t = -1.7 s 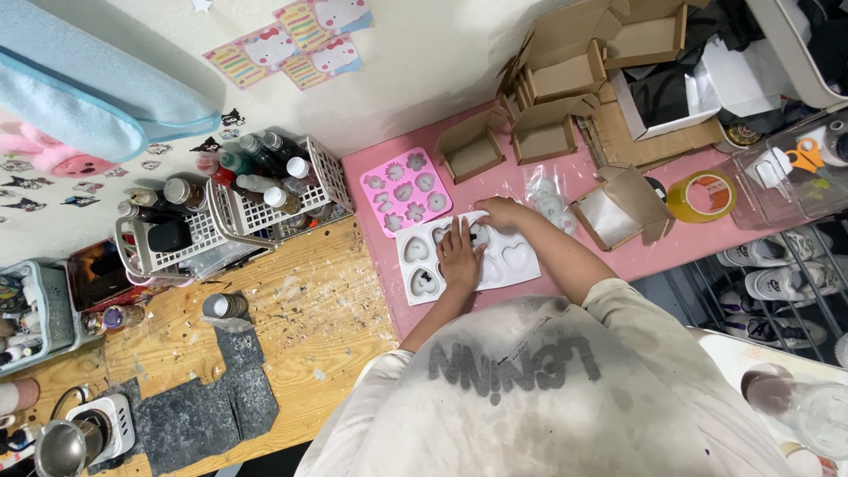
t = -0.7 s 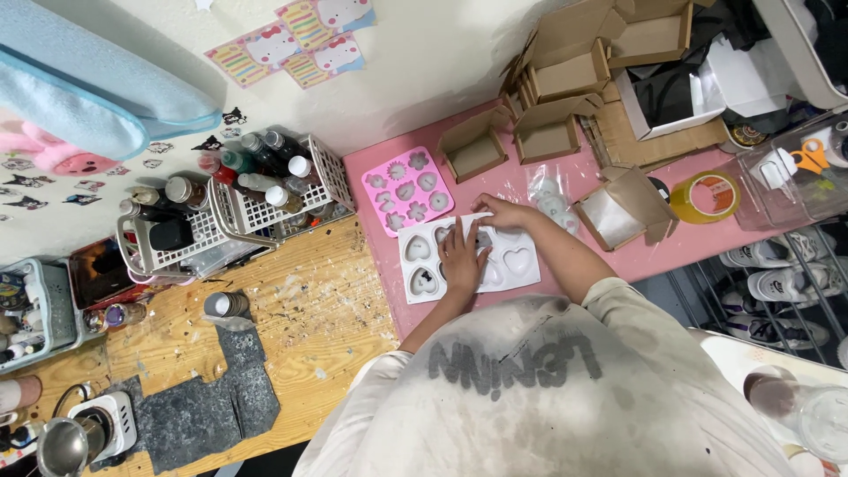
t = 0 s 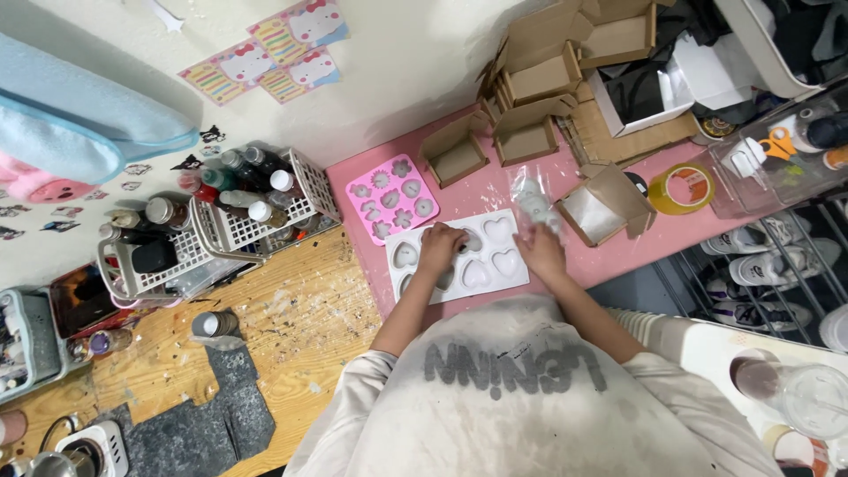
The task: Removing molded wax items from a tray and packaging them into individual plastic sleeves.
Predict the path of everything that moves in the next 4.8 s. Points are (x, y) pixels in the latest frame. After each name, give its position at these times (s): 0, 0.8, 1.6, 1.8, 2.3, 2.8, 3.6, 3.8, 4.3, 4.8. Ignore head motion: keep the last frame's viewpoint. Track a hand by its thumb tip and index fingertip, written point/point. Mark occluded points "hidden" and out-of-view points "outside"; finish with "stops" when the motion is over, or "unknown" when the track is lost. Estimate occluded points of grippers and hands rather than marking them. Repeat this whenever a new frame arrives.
pale wax heart with black decoration: (469, 241) (511, 236) (503, 236) stops
clear plastic sleeve: hidden hidden hidden hidden (606, 206) (616, 204) (552, 221) (543, 224) (526, 240) (537, 234)
left hand: (466, 240)/(465, 237) (510, 233)/(509, 229) (573, 236)/(571, 228) (585, 218)/(594, 229) (580, 210)/(597, 213) (569, 209)/(576, 213) (541, 229)/(539, 220) (524, 232)/(521, 224) (511, 245)/(512, 234) (530, 256)/(545, 234)
right hand: (515, 237)/(530, 231) (557, 244)/(554, 239) (598, 228)/(597, 215) (591, 235)/(592, 224) (589, 218)/(598, 204) (626, 216)/(634, 201) (571, 226)/(577, 209) (569, 228)/(568, 206) (545, 248)/(535, 238) (534, 249)/(531, 229)

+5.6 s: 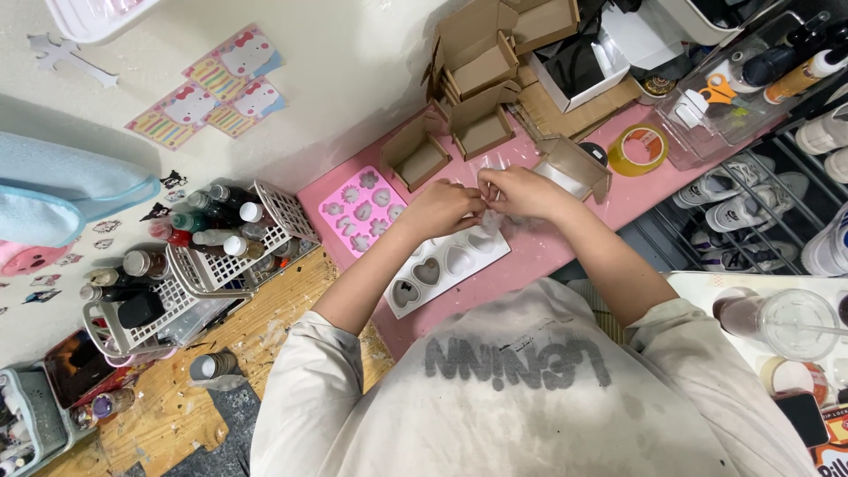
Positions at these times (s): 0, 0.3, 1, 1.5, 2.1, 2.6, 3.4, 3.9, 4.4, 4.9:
pale wax heart with black decoration: (482, 235) (482, 235) (481, 229) (504, 187) (487, 194) (488, 203) stops
clear plastic sleeve: (486, 207) (476, 201) (460, 207) (465, 206) (484, 204) (487, 205) (492, 206) stops
left hand: (477, 226)/(475, 216) (467, 215)/(462, 204) (452, 212)/(448, 206) (459, 213)/(454, 207) (474, 213)/(475, 206) (476, 219)/(479, 211) (482, 217)/(482, 209) (482, 219)/(484, 212) (480, 222)/(480, 212) (476, 209)/(475, 193)
right hand: (490, 207)/(488, 193) (484, 188)/(480, 179) (481, 221)/(481, 210) (524, 182)/(522, 174) (504, 194)/(496, 181) (498, 204)/(489, 194) (496, 200)/(493, 186) (496, 205)/(488, 188) (505, 203)/(497, 196) (501, 213)/(492, 193)

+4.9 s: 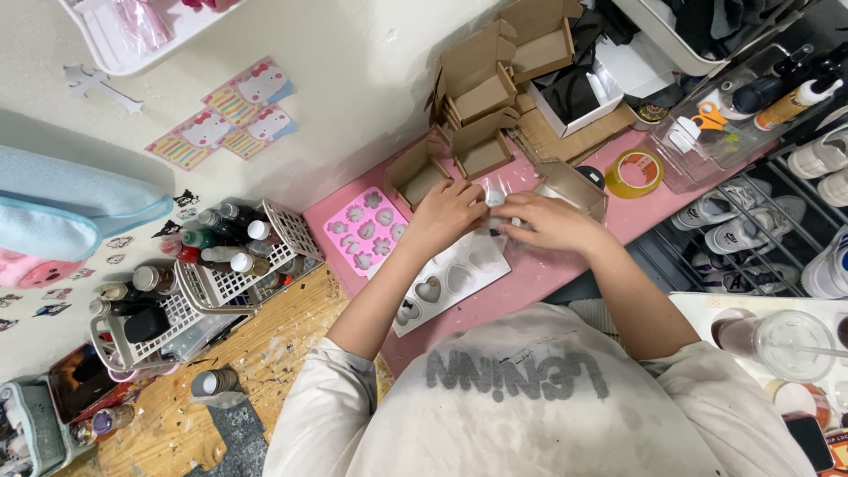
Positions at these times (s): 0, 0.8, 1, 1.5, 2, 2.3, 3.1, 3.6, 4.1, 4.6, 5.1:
white heart-shaped silicone mold: (439, 273) (439, 273) (439, 273) (439, 273) (439, 273) (439, 273) (439, 273) (434, 267) (435, 267) (447, 268) (417, 270)
pale wax heart with black decoration: (496, 225) (505, 224) (509, 223) (499, 224) (496, 240) (501, 248) (531, 237) (525, 233) stops
clear plastic sleeve: (497, 227) (505, 221) (508, 219) (499, 218) (497, 235) (502, 242) (531, 234) (523, 231) stops
left hand: (478, 228)/(477, 212) (489, 222)/(479, 211) (493, 221)/(482, 209) (493, 197)/(474, 174) (482, 227)/(486, 230) (483, 236)/(485, 240) (468, 263)/(470, 251) (405, 275)/(400, 257) (417, 269)/(403, 248) (426, 265)/(415, 260) (429, 308)/(439, 305)
right hand: (503, 231)/(494, 212) (522, 223)/(520, 214) (523, 212)/(520, 200) (515, 212)/(506, 201) (514, 237)/(508, 231) (518, 253)/(514, 249) (543, 244)/(559, 236) (492, 247)/(493, 235) (485, 259)/(505, 250) (476, 265)/(480, 252) (391, 249)/(383, 237)

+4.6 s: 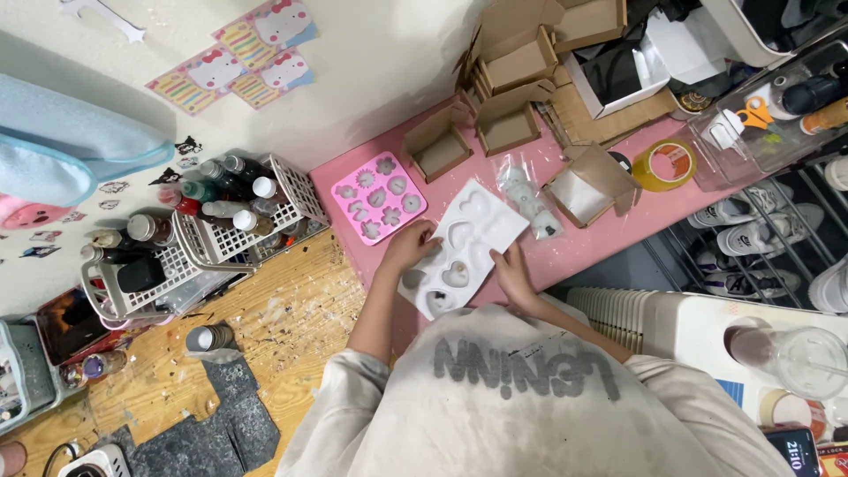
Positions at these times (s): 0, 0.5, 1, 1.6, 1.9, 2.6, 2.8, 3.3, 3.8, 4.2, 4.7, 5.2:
white heart-shaped silicone mold: (462, 249) (431, 248) (432, 260) (436, 246) (435, 245) (440, 243) (441, 243) (441, 244) (450, 248) stops
pale gray wax heart: (412, 278) (412, 278) (412, 278) (412, 278) (412, 278) (412, 278) (412, 278) (497, 236) (499, 223) (504, 223) (519, 215) hidden
left hand: (440, 243)/(429, 236) (438, 286)/(448, 284) (444, 288)/(460, 292) (469, 271)/(474, 278) (488, 248)/(485, 218) (500, 250)/(492, 210) (500, 249)/(495, 217) (487, 238)/(486, 228) (482, 215)/(480, 219) (484, 216)/(475, 222) (500, 218)/(485, 198) (533, 228)/(534, 216)
right hand: (492, 249)/(497, 235) (408, 223)/(401, 211) (464, 228)/(464, 207) (495, 240)/(500, 242) (493, 232)/(503, 237) (500, 223)/(496, 228) (501, 225)/(500, 219) (501, 235)/(505, 227) (508, 246)/(510, 242) (555, 222)/(560, 218) (571, 209)/(569, 198) (571, 196)/(573, 192)

